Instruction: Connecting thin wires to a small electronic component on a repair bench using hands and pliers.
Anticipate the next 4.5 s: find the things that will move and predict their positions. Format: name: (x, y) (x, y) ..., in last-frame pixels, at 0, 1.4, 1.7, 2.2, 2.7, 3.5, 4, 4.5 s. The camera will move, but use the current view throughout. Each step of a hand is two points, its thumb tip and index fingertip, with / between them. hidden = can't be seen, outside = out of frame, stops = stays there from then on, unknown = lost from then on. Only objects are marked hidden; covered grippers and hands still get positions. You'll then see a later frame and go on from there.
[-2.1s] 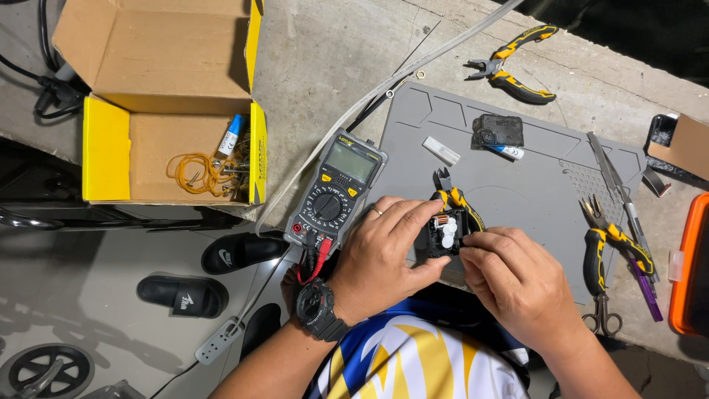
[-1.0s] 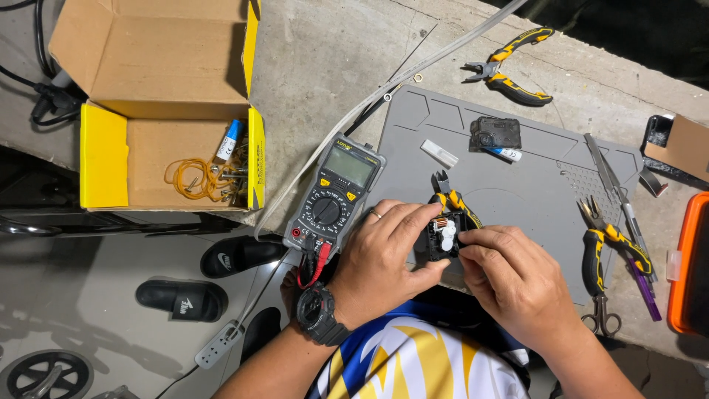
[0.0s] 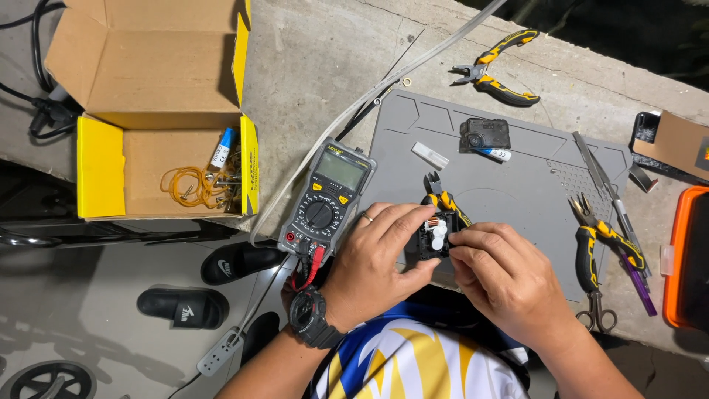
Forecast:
right hand: (457, 254)/(465, 257) (474, 245)/(467, 236) (474, 247)/(475, 238) (472, 245)/(471, 242) (470, 243)/(470, 233) (471, 248)/(473, 241) (465, 247)/(478, 246) (462, 249)/(476, 249)

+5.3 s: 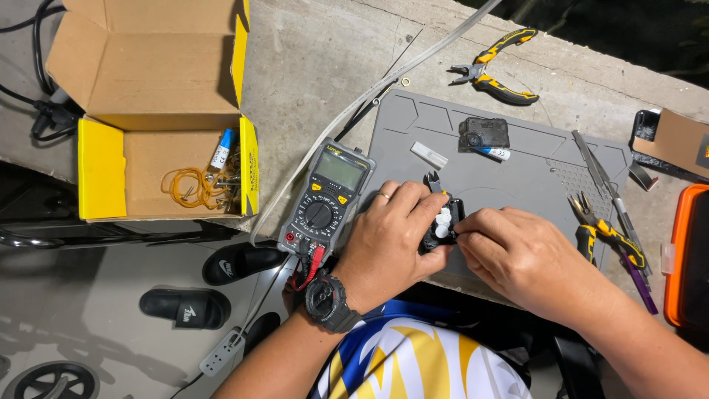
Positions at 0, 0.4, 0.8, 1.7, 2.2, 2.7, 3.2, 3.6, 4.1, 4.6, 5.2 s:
left hand: (443, 247)/(443, 200) (442, 247)/(442, 199) (442, 248)/(441, 200) (441, 246)/(441, 199) (444, 249)/(443, 198) (440, 246)/(442, 199) (443, 246)/(443, 198) (444, 244)/(444, 197) (444, 246)/(448, 197) (453, 239)/(451, 197) (459, 237)/(459, 198)
right hand: (463, 246)/(475, 248) (465, 245)/(482, 251) (463, 244)/(480, 250) (466, 245)/(467, 238) (471, 243)/(473, 240) (467, 244)/(472, 241) (470, 243)/(473, 239) (475, 242)/(473, 239) (500, 240)/(495, 235) (495, 247)/(493, 239) (493, 252)/(492, 244)

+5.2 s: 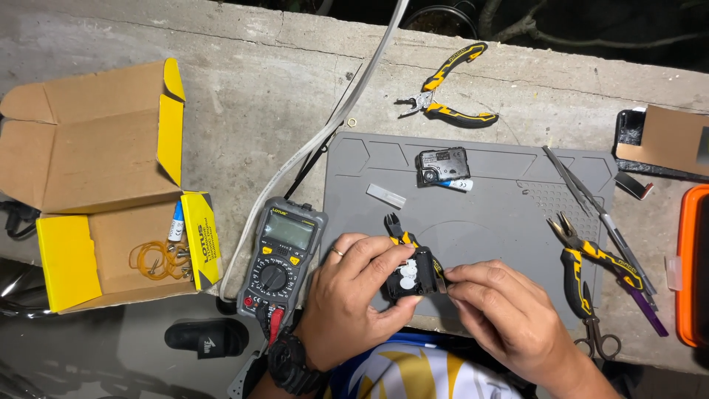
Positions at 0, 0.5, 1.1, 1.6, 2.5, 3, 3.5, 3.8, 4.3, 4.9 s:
small metal contact strip: (442, 284) (442, 284) (435, 293) (428, 293) hidden hidden hidden hidden hidden hidden
left hand: (418, 289)/(411, 249) (418, 292)/(411, 249) (411, 291)/(411, 246) stops
right hand: (458, 300)/(456, 291) (461, 296)/(456, 290) (462, 296)/(446, 298) (461, 290)/(437, 293) (454, 291)/(432, 285) (460, 288)/(435, 289) (452, 287)/(441, 292) (444, 284)/(438, 286) (436, 285)/(436, 280) (440, 287)/(433, 281)

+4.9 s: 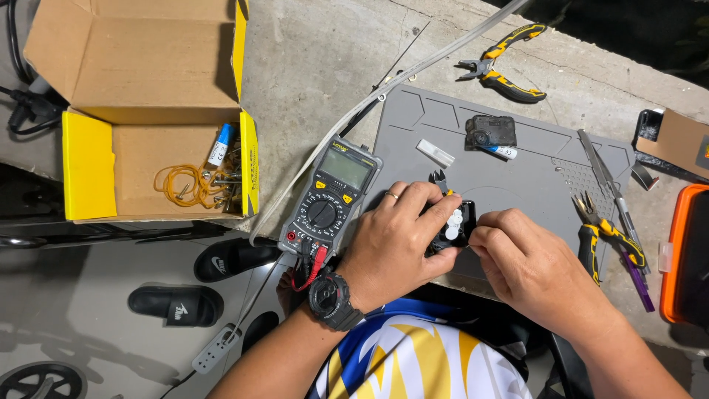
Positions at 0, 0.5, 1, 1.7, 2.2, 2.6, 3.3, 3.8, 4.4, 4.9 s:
small metal contact strip: hidden hidden hidden hidden hidden hidden hidden (482, 241) (510, 246) (507, 246)
right hand: (483, 242)/(476, 237) (484, 244)/(479, 238) (485, 246)/(477, 238) (479, 247)/(479, 241) (476, 244)/(479, 239) (477, 243)/(477, 239) (477, 244)/(474, 236) (495, 250)/(499, 246) (514, 254)/(509, 237) (518, 254)/(507, 235)

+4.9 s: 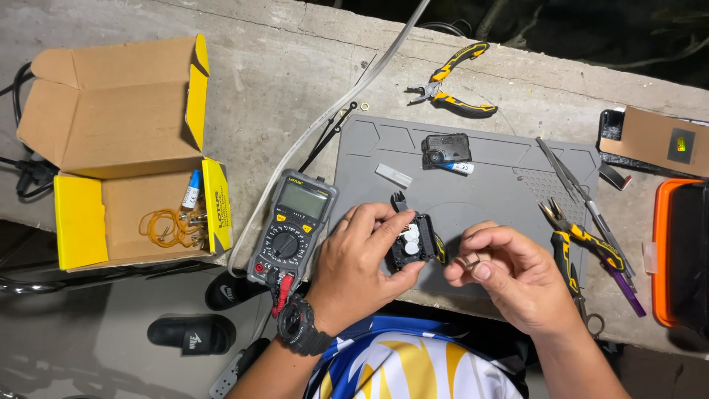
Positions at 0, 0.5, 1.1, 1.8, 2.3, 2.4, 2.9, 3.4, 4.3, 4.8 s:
small metal contact strip: (469, 259) (465, 258) (444, 258) (438, 256) (437, 255) (436, 255) (438, 255) hidden hidden hidden
right hand: (479, 267)/(468, 249) (470, 267)/(466, 249) (453, 267)/(449, 254) (449, 262)/(449, 250) (451, 257)/(449, 244) (450, 258)/(446, 245) (447, 255)/(441, 242) (441, 257)/(436, 244) (438, 262)/(433, 241) (433, 254)/(433, 251)

